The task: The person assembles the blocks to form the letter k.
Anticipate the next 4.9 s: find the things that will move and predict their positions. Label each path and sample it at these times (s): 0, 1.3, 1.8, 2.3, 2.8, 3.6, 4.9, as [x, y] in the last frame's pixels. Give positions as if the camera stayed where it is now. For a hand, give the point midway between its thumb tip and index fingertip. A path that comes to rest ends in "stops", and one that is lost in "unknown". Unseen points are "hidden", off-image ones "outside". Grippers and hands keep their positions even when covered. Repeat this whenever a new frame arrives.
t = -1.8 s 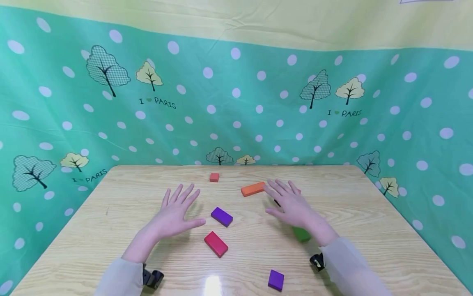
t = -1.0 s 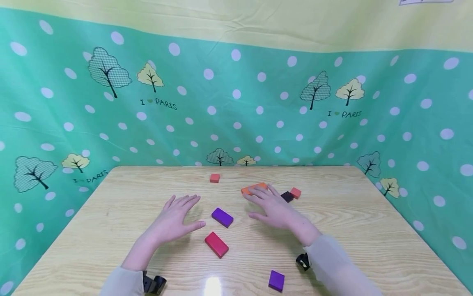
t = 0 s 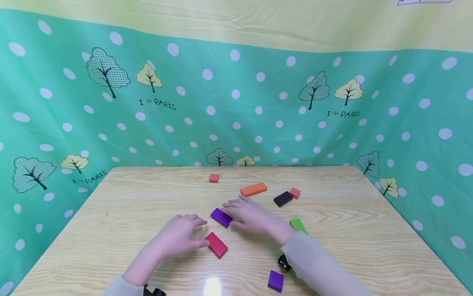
left hand: [205, 235] [208, 250] [210, 249] [211, 247] [210, 246] [207, 244] [211, 246]

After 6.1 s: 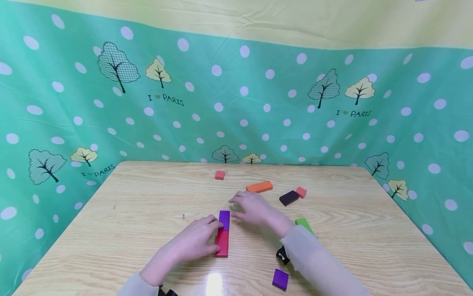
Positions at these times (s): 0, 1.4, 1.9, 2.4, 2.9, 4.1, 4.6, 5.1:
right hand: [227, 209] [257, 187] [257, 190] [255, 192] [254, 191] [258, 186] stops

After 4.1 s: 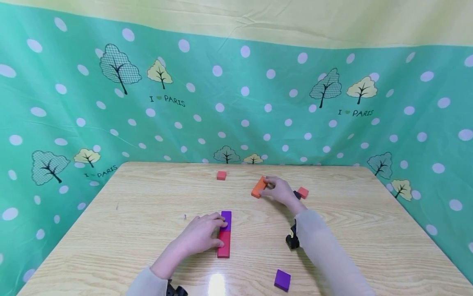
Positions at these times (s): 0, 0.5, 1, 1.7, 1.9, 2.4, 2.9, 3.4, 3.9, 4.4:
long orange block: [259, 187] [260, 187] [261, 187] [259, 189] [256, 189] [252, 191] [248, 193] [245, 195] [242, 196] [238, 196]
right hand: [259, 186] [259, 188] [260, 188] [257, 188] [255, 189] [250, 191] [245, 194] [243, 194] [238, 195] [235, 196]

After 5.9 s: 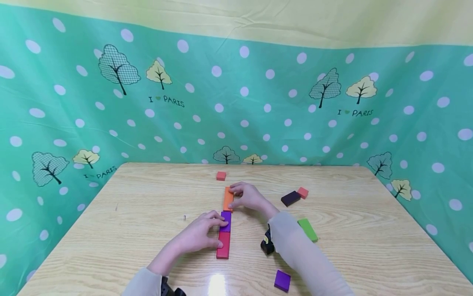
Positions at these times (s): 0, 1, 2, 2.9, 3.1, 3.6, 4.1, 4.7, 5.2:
right hand: [225, 199] [223, 200] [224, 197] [221, 179] [220, 176] [216, 175] [218, 177] stops

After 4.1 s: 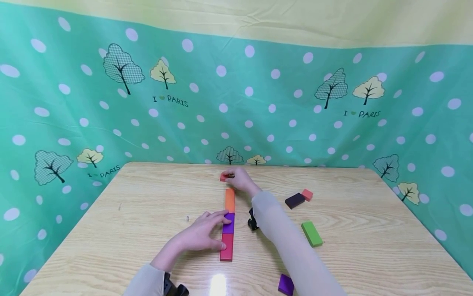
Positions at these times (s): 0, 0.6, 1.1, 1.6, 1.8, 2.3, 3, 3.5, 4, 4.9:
small coral square block: [224, 177] [226, 179] [227, 180] [228, 182] [228, 183] [229, 184] stops
right hand: [221, 177] [223, 178] [224, 179] [225, 183] [225, 183] [226, 184] [227, 185] [228, 186] [228, 187] [239, 185]

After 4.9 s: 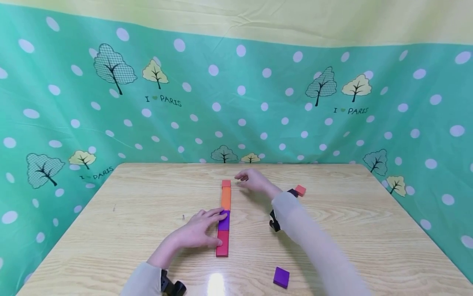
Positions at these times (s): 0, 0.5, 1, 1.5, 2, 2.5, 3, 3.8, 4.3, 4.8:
dark brown rectangular block: [293, 192] [293, 192] [293, 192] [293, 192] [289, 197] [290, 196] [285, 198] [278, 202] [276, 204] [276, 207]
right hand: [234, 182] [249, 188] [261, 193] [276, 196] [282, 198] [282, 198] [277, 201] [270, 205] [269, 208] [267, 211]

